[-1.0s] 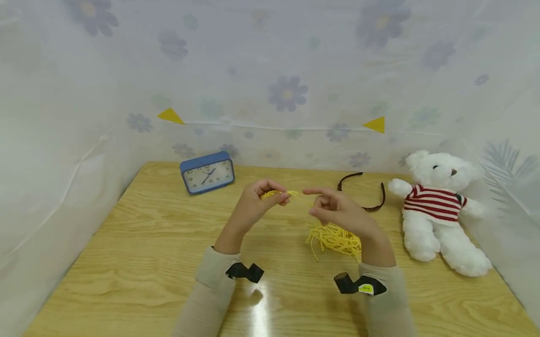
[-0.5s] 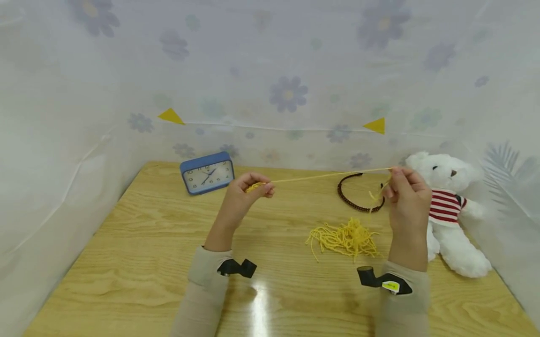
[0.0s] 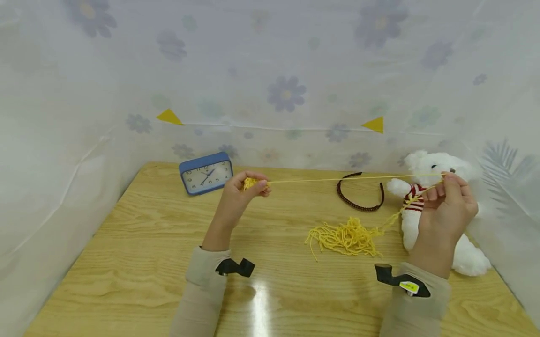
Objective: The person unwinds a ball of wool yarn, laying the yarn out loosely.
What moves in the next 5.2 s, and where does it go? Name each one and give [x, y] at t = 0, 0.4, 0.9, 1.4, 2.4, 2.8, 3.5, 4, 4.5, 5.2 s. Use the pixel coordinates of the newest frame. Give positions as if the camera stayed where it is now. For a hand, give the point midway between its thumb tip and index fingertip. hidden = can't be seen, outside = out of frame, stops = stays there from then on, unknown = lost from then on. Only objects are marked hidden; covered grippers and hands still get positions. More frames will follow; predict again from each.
yellow wool yarn: [255, 184] [253, 183] [265, 188] [281, 194] [286, 196] [269, 183] [270, 186] [291, 201] [298, 205] [288, 197]
left hand: [268, 181] [266, 177] [279, 186] [294, 188] [289, 198] [274, 184] [272, 186] [297, 200] [303, 205] [296, 201]
right hand: [448, 174] [398, 183] [343, 215] [302, 197] [362, 176] [419, 168] [390, 182] [340, 206] [311, 197] [357, 189]

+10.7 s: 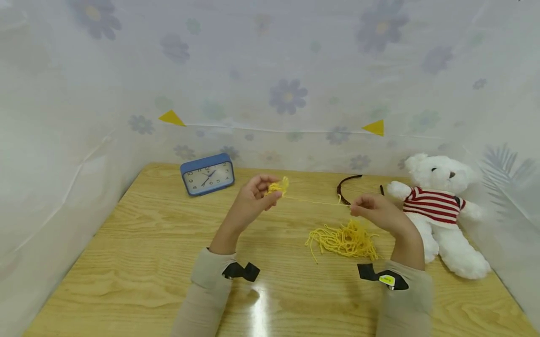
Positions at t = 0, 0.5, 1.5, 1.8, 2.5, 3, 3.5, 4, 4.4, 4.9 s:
yellow wool yarn: [278, 187] [292, 197] [283, 192] [275, 191] [256, 183] [266, 187] [288, 199] [293, 202] [287, 199] [277, 194]
left hand: [282, 187] [296, 199] [287, 190] [280, 188] [261, 180] [272, 185] [294, 198] [300, 202] [294, 199] [281, 194]
right hand: [354, 210] [316, 215] [361, 178] [386, 174] [444, 178] [400, 186] [344, 220] [304, 210] [339, 190] [407, 172]

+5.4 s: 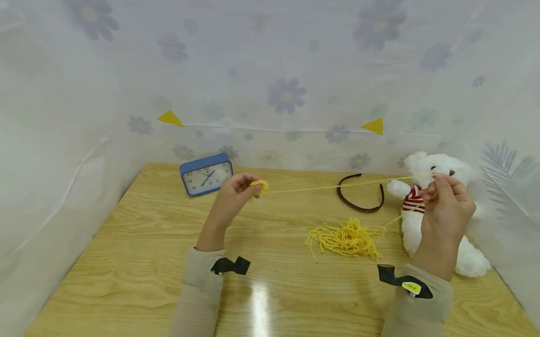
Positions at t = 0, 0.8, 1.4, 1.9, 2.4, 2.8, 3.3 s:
yellow wool yarn: [261, 185] [267, 187] [291, 197] [284, 194] [283, 190] [269, 184] [241, 171]
left hand: [264, 184] [270, 187] [293, 197] [290, 189] [283, 187] [269, 183] [247, 169]
right hand: [439, 175] [365, 206] [313, 199] [305, 201] [359, 175] [399, 169] [427, 173]

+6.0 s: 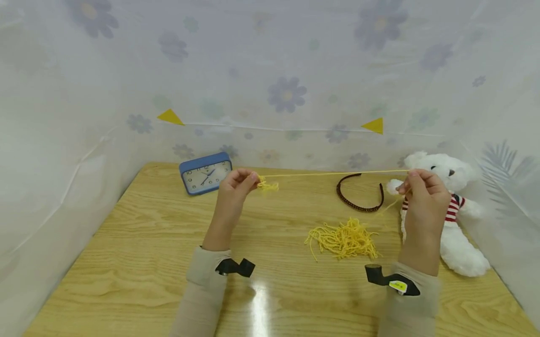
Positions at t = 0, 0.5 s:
yellow wool yarn: [266, 184] [253, 184]

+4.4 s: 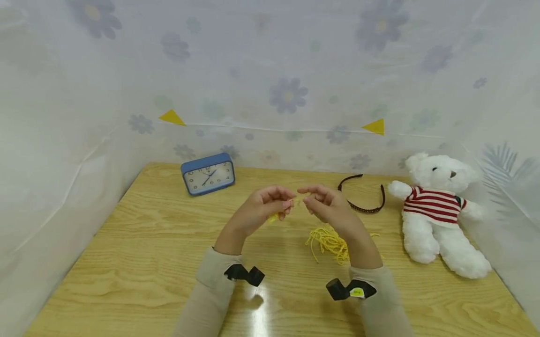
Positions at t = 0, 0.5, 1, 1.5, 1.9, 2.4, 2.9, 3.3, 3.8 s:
yellow wool yarn: [278, 213] [274, 209] [271, 194] [276, 194] [284, 200] [290, 202] [283, 195] [274, 189] [269, 186]
left hand: [294, 202] [288, 201] [275, 192] [281, 190] [298, 200] [301, 201] [285, 191] [275, 186] [268, 184]
right hand: [304, 195] [372, 170] [431, 169] [377, 192] [345, 199] [304, 207] [349, 184] [397, 173] [435, 178]

